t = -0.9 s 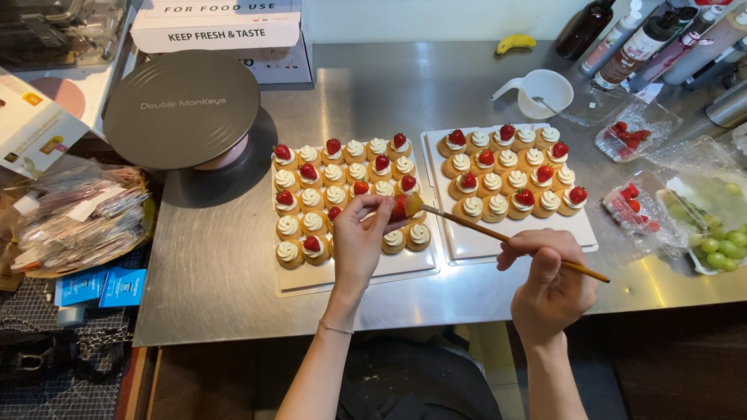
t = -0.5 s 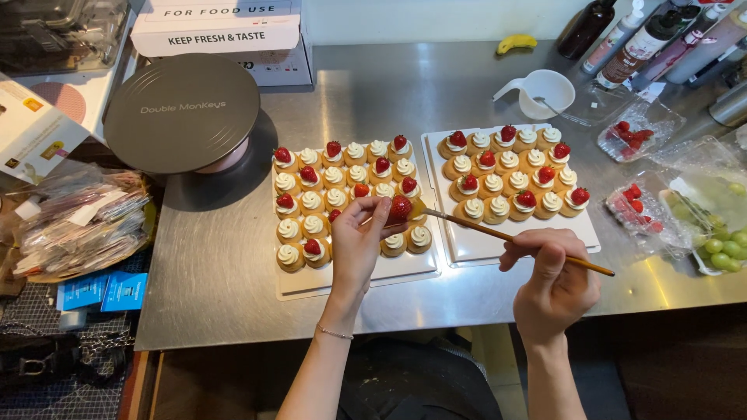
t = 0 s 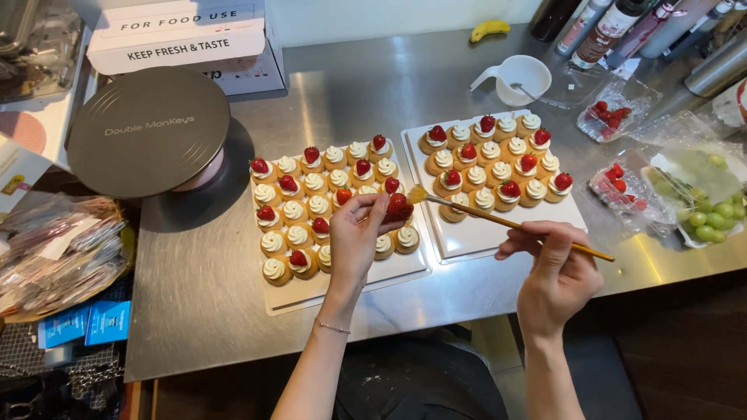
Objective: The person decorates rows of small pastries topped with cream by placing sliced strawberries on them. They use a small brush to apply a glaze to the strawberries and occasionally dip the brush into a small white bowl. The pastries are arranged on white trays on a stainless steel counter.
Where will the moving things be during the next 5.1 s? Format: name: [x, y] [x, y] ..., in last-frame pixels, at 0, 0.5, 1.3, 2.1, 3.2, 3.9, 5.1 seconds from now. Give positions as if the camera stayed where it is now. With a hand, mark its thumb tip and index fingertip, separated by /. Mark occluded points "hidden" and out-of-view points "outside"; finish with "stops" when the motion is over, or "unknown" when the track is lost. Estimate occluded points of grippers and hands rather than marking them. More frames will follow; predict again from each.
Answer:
thin wooden-handled glaze brush: [512, 225] [576, 241] [599, 247] [523, 257] [498, 340] outside outside
red strawberry half: [397, 208] [413, 214] [401, 232] [407, 227] stops
left hand: [384, 195]/[387, 197] [415, 204]/[410, 204] [410, 224]/[402, 223] [411, 340]/[406, 340] [315, 398]/[328, 408] [577, 245]/[580, 249] [588, 206]/[587, 208]
right hand: [562, 228]/[523, 230] [635, 256]/[598, 252] [659, 265]/[622, 261] [564, 262]/[539, 259] [539, 372]/[521, 359] outside outside

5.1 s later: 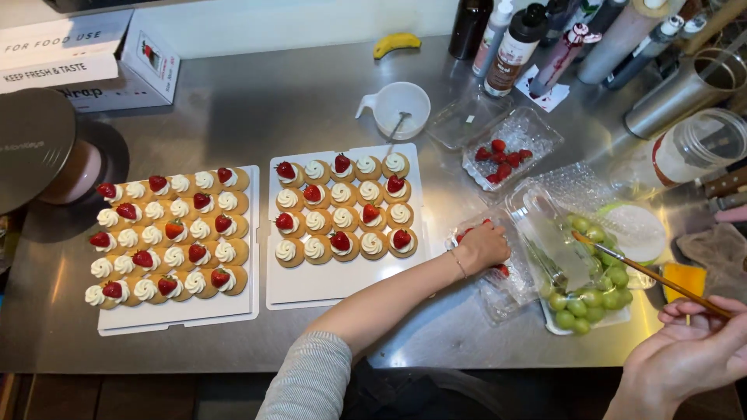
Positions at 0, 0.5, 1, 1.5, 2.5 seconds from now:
thin wooden-handled glaze brush: [657, 278] [469, 117] [437, 129] [421, 132] [421, 132]
left hand: [498, 254]/[500, 255] [449, 321]/[459, 304] [290, 333]/[305, 323] [299, 346]/[303, 360] outside
right hand: [741, 308]/[712, 304] [489, 120]/[479, 118] [464, 126]/[489, 125] [463, 259]/[448, 240] outside/[408, 403]

